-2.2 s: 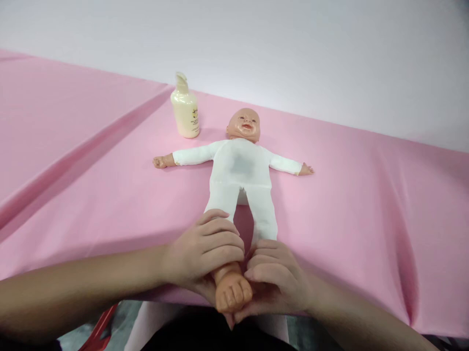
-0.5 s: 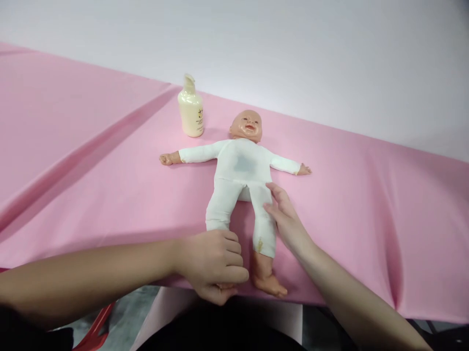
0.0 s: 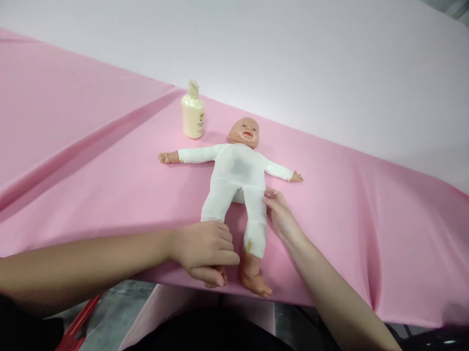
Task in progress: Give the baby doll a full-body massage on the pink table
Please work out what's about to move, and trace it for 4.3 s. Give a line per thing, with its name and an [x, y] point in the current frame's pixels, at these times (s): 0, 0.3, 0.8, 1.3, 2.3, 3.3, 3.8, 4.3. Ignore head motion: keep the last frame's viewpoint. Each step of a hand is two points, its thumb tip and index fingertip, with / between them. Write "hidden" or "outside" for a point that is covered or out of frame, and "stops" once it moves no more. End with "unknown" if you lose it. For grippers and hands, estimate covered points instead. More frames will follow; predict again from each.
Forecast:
left hand: [227, 291]/[230, 270] [226, 255]/[233, 250] [228, 242]/[231, 243] [228, 241]/[230, 242] [235, 272]/[245, 250] [233, 296]/[245, 249] [237, 276]/[251, 243] [238, 269]/[252, 243]
right hand: [265, 198]/[268, 192] [262, 198]/[268, 193] [254, 203]/[258, 190] [263, 194]/[260, 188] [265, 210]/[261, 188] [248, 253]/[243, 246] [247, 256]/[242, 249] [244, 288]/[243, 252]

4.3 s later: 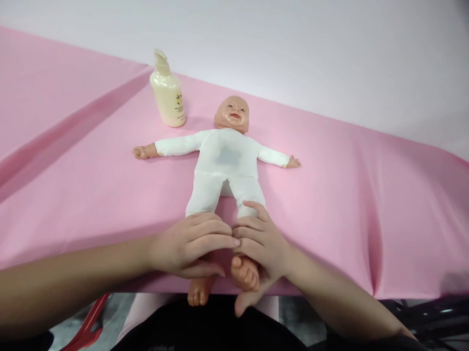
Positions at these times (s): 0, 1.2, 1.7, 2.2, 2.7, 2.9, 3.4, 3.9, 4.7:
left hand: [225, 276]/[239, 246] [231, 273]/[241, 217] [230, 275]/[243, 225] [228, 272]/[242, 231] [229, 281]/[243, 224] [227, 285]/[244, 222] [226, 292]/[246, 227] [229, 275]/[243, 232] [228, 254]/[245, 226]
right hand: [233, 295]/[232, 254] [238, 305]/[234, 251] [254, 265]/[236, 250] [246, 317]/[248, 257] [224, 281]/[217, 244] [226, 284]/[216, 230] [227, 286]/[212, 251] [230, 284]/[233, 267] [235, 318]/[242, 256]

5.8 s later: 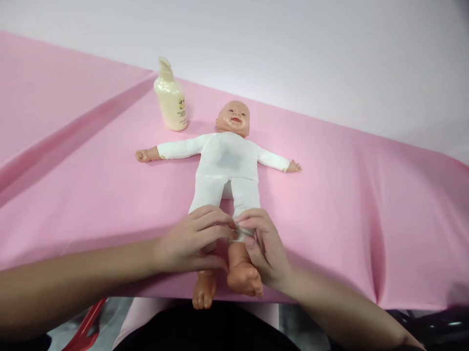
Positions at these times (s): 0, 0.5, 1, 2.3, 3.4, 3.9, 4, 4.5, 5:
left hand: [229, 261]/[236, 239] [230, 274]/[241, 228] [227, 272]/[240, 231] [230, 275]/[237, 248] [228, 258]/[246, 232] [231, 262]/[247, 232] [231, 261]/[247, 232] [222, 247]/[244, 229] [220, 248]/[243, 230]
right hand: [248, 239]/[241, 227] [226, 303]/[212, 262] [223, 287]/[218, 268] [234, 309]/[235, 285] outside/[234, 302] [230, 285]/[219, 266] [232, 279]/[221, 257] [224, 280]/[227, 273] [235, 290]/[237, 274]

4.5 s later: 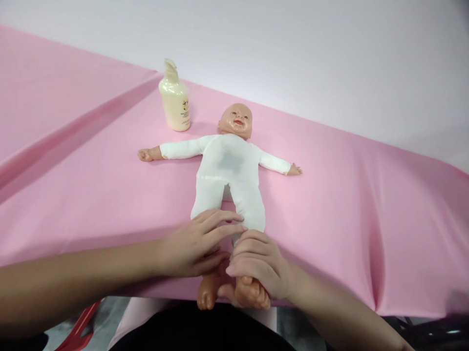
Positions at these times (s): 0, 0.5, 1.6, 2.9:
left hand: [222, 249]/[245, 231] [220, 250]/[244, 232] [227, 252]/[242, 241] [203, 165]/[206, 157]
right hand: [224, 282]/[228, 275] [236, 293]/[238, 277] [232, 293]/[230, 292] unknown

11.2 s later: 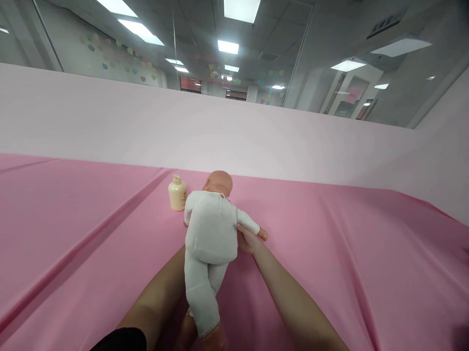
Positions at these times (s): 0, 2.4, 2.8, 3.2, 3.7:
right hand: [236, 224]/[226, 220] [230, 235]/[220, 237] [230, 230]/[239, 215] [218, 223]/[219, 204] [212, 219]/[214, 205]

